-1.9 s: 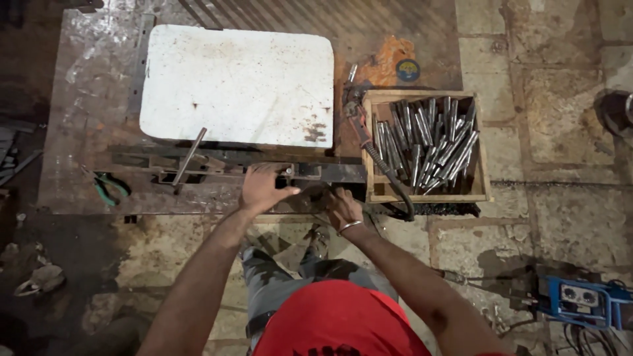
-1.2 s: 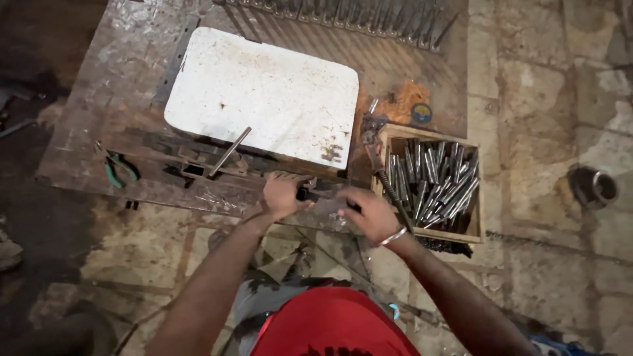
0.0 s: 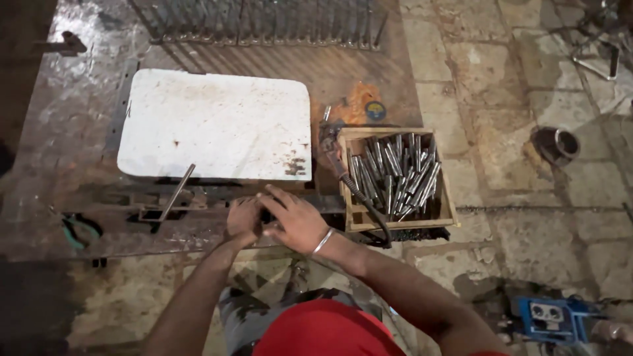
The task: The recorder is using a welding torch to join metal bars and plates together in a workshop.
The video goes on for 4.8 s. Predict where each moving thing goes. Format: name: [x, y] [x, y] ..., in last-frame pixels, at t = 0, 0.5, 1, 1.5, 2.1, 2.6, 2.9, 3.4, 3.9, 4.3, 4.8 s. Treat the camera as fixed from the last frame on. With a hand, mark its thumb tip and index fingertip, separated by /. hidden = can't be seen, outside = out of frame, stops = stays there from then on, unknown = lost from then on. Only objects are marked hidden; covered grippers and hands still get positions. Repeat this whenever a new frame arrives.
welding torch with black hose: [333, 160] [333, 156] [365, 165] [386, 261] [309, 279] [293, 270] [290, 264] [289, 262] [287, 262] [287, 260] [287, 265]
left hand: [265, 221]/[269, 201] [279, 226]/[272, 197] [276, 226]/[268, 196] [271, 222]/[270, 189] [267, 218]/[263, 196] [265, 221]/[262, 197] [268, 223]/[261, 207] [267, 221]/[260, 207] [273, 215]/[277, 198] [272, 213]/[275, 194] [269, 219]/[271, 196]
right hand: [267, 235]/[261, 197] [339, 170]/[344, 146] [365, 191]/[385, 169] [371, 271]/[383, 262] [301, 295]/[291, 295] [295, 278]/[288, 288] [291, 273]/[284, 287] [290, 269]/[282, 278] [289, 269]/[280, 278] [286, 268]/[280, 280] [289, 269]/[283, 274]

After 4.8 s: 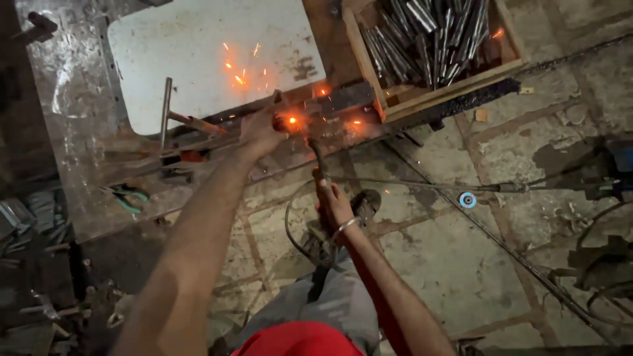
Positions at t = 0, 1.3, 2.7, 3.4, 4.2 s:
welding torch with black hose: [321, 178] hidden [259, 11] [251, 24] [254, 50]
left hand: [286, 136]/[281, 111] [279, 161]/[287, 165] [292, 93]/[275, 96] [294, 94]/[274, 90] [301, 166]/[288, 161]

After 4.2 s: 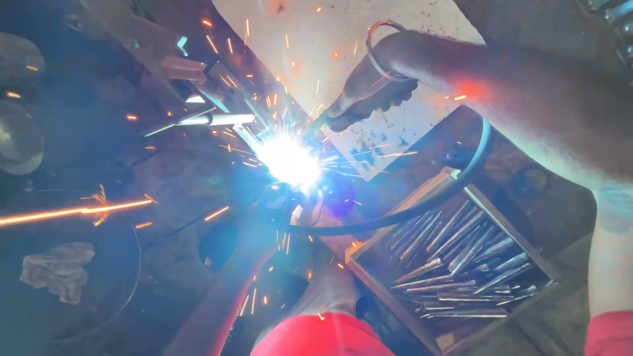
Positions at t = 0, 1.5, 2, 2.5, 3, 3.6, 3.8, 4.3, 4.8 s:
welding torch with black hose: [343, 117] [377, 139] [384, 149] [388, 162] [388, 176] [387, 196] [385, 201] [378, 205] [377, 217]
left hand: [257, 210]/[257, 194] [306, 221]/[308, 188] [294, 200]/[296, 186] [292, 199]/[290, 185] [292, 200]/[289, 184] [294, 201]/[288, 183] [293, 203]/[286, 183] [294, 203]/[297, 192] [297, 210]/[306, 198]
right hand: [350, 105]/[388, 107] [369, 135]/[406, 148] [376, 144]/[415, 160] [382, 157]/[413, 177] [383, 175]/[409, 194] [385, 195]/[403, 214] [382, 200]/[399, 216] [381, 212]/[392, 218] [376, 222]/[387, 225]

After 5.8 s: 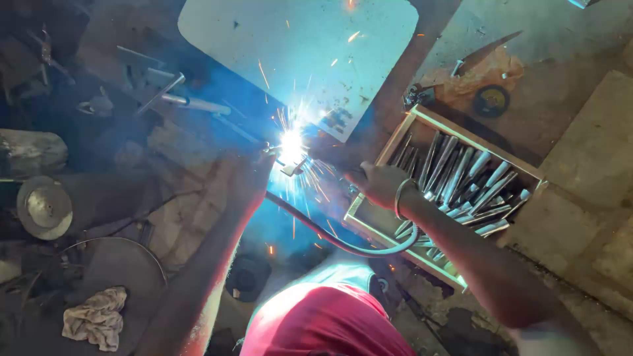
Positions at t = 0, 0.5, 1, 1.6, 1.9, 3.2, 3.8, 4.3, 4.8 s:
welding torch with black hose: [351, 177] [353, 174] [351, 173] [350, 176] [350, 177] [433, 185] [399, 279] [308, 226] [290, 217]
left hand: [271, 160]/[271, 154] [270, 160]/[266, 148] [271, 159]/[275, 155] [272, 159]/[269, 147] [272, 158]/[268, 146] [260, 178]/[239, 151] [248, 221]/[248, 204] [279, 222]/[271, 181] [281, 214]/[276, 181]
right hand: [348, 175]/[365, 177] [347, 175]/[366, 178] [347, 175]/[365, 173] [347, 181]/[366, 172] [345, 178]/[365, 172] [451, 183]/[429, 204] [400, 298]/[370, 287] [301, 240]/[308, 245] [284, 228]/[286, 230]

